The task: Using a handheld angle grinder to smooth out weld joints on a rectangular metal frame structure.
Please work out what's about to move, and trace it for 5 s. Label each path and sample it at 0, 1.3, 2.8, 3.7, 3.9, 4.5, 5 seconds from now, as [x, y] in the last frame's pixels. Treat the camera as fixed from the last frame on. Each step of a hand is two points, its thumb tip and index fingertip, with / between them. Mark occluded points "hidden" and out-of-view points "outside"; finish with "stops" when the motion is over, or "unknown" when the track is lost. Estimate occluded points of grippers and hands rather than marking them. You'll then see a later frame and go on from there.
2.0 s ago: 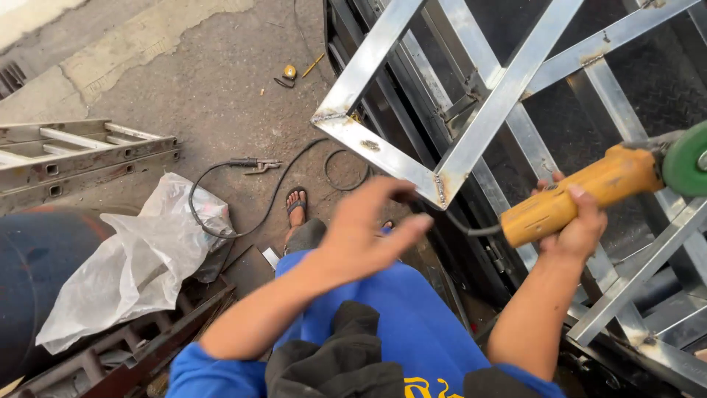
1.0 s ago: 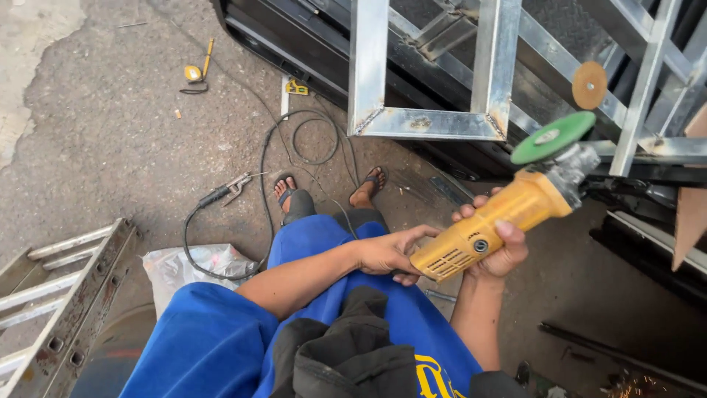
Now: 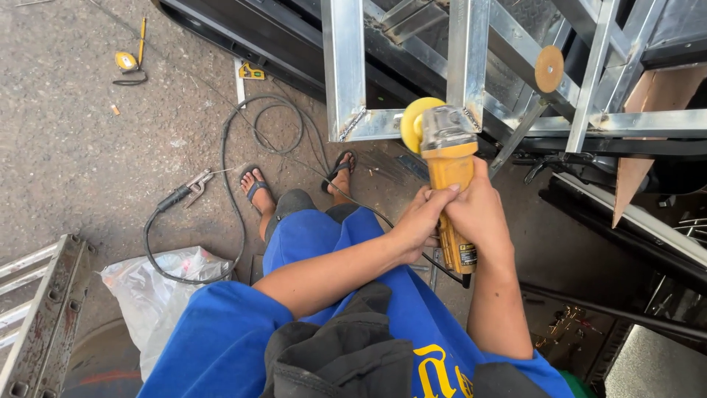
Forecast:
yellow angle grinder: [451, 174] [407, 176] [402, 190] [407, 190] [404, 189] stops
left hand: [458, 181]/[439, 187] [424, 183]/[416, 185] [418, 197]/[418, 206] [418, 199]/[421, 207] [418, 197]/[421, 204] [420, 198]/[416, 203] [415, 203]/[416, 212]
right hand: [435, 196]/[455, 159] [400, 203]/[415, 151] [394, 221]/[409, 176] [399, 220]/[413, 172] [398, 219]/[411, 171] [398, 217]/[412, 171] [396, 224]/[408, 177]

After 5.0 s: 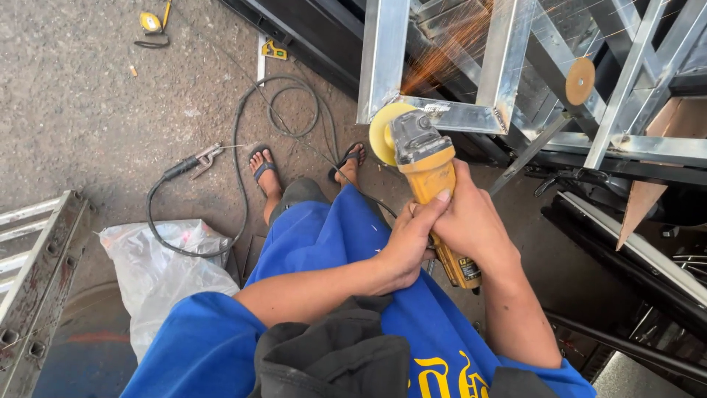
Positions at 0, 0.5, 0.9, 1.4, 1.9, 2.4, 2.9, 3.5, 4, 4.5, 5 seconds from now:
yellow angle grinder: [431, 181] [428, 175] [432, 172] [429, 177] [435, 185] [428, 179] [427, 190] [424, 188] [425, 189] [434, 185] [439, 153]
left hand: [444, 192]/[438, 203] [446, 186]/[437, 194] [450, 184]/[441, 189] [444, 189]/[436, 195] [448, 191]/[443, 202] [445, 192]/[441, 200] [441, 197]/[437, 203] [440, 197]/[439, 204] [438, 200]/[439, 208] [450, 196]/[444, 203] [458, 166]/[436, 173]
right hand: [423, 210]/[438, 165] [422, 199]/[436, 157] [429, 195]/[444, 153] [421, 206]/[437, 162] [423, 209]/[440, 166] [423, 210]/[437, 166] [416, 216]/[433, 172] [417, 215]/[431, 172] [417, 219]/[431, 175] [424, 214]/[440, 170] [431, 182]/[458, 131]

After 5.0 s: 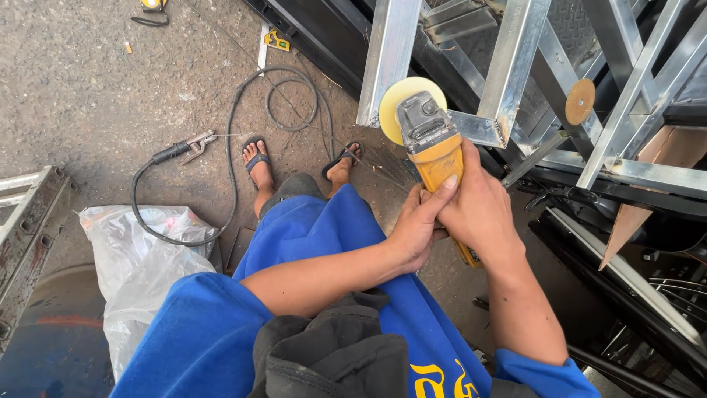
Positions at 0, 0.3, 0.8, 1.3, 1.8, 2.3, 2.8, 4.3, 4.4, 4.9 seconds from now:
yellow angle grinder: [439, 163] [437, 162] [444, 150] [444, 150] [450, 145] [441, 154] [445, 147] [428, 155] [432, 149] [428, 155]
left hand: [458, 178]/[433, 182] [464, 169]/[450, 157] [470, 158]/[453, 158] [476, 157]/[460, 156] [475, 154]/[462, 154] [475, 158]/[464, 158] [475, 158]/[463, 156] [465, 154]/[456, 156] stops
right hand: [429, 191]/[460, 142] [445, 183]/[466, 132] [448, 180]/[461, 132] [462, 176]/[469, 127] [462, 175]/[469, 128] [461, 178]/[467, 129] [460, 176]/[465, 126] [455, 175]/[450, 128] stops

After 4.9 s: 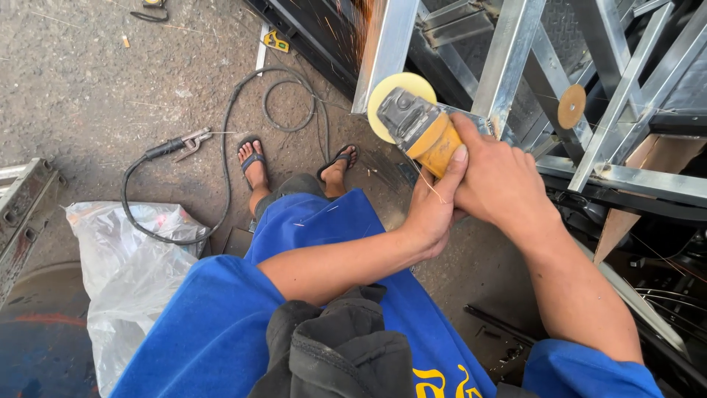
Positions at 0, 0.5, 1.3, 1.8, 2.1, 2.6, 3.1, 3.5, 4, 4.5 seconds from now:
yellow angle grinder: [431, 140] [433, 135] [404, 185] [417, 180] [449, 152] [434, 170] [436, 162] [437, 156] stops
left hand: [468, 141]/[461, 145] [465, 140]/[457, 144] [429, 181]/[432, 185] [446, 177]/[444, 183] [487, 152]/[468, 155] [484, 169]/[453, 177] [485, 148]/[447, 162] [490, 138]/[451, 158] [492, 148]/[460, 161] [491, 146]/[458, 159]
right hand: [458, 163]/[456, 116] [452, 161]/[451, 115] [428, 211]/[420, 159] [437, 207]/[435, 157] [456, 182]/[470, 135] [434, 203]/[444, 150] [426, 192]/[442, 146] [431, 189]/[444, 147] [440, 180]/[446, 143] [446, 178]/[443, 150]

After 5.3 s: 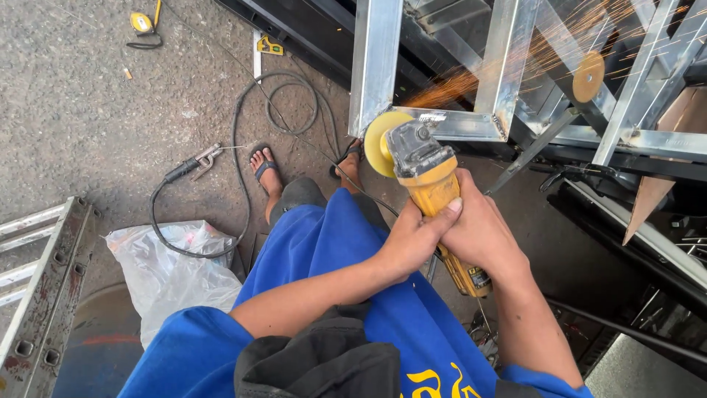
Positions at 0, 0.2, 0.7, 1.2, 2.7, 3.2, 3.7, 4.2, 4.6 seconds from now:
yellow angle grinder: [433, 190] [430, 188] [430, 184] [427, 199] [500, 234] [544, 211] [523, 187] [485, 179] [475, 182]
left hand: [479, 185]/[454, 184] [478, 184]/[452, 182] [474, 182]/[450, 181] [469, 197]/[447, 192] [535, 256]/[499, 243] [585, 234]/[545, 222] [567, 206]/[528, 191] [526, 199]/[500, 185] [513, 200]/[492, 188]
right hand: [441, 208]/[438, 175] [438, 207]/[438, 172] [439, 204]/[439, 173] [431, 223]/[437, 182] [477, 266]/[499, 227] [523, 234]/[537, 206] [519, 223]/[531, 173] [470, 220]/[496, 168] [458, 217]/[487, 173]

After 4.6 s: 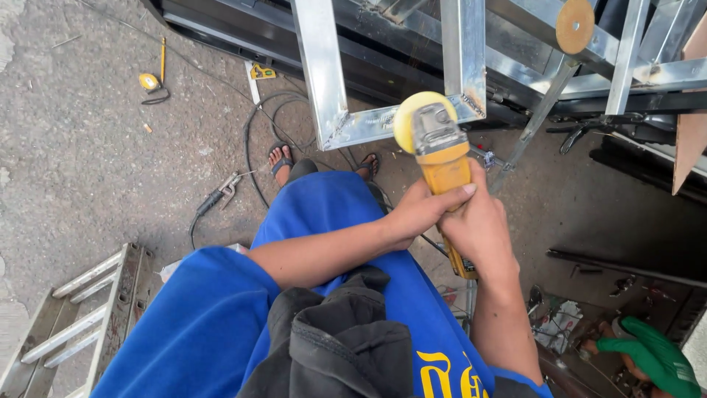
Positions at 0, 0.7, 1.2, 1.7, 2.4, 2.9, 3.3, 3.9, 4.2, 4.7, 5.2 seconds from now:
yellow angle grinder: [446, 172] [448, 163] [485, 163] [530, 167] [528, 162] [530, 173] [527, 171] [529, 160] stops
left hand: [482, 186]/[469, 174] [482, 177]/[469, 165] [518, 175]/[500, 165] [580, 183]/[541, 187] [573, 173]/[542, 173] [578, 187]/[540, 188] [573, 184]/[528, 187] [580, 168]/[542, 175] [576, 165]/[545, 170] [567, 167]/[554, 164] [577, 160]/[545, 172]
right hand: [432, 211]/[458, 161] [435, 195]/[463, 154] [467, 197]/[503, 152] [518, 191]/[547, 159] [524, 192]/[546, 157] [525, 201]/[546, 167] [515, 195]/[539, 161] [522, 191]/[544, 154] [533, 180]/[548, 146] [547, 171]/[551, 137] [544, 172]/[543, 146]

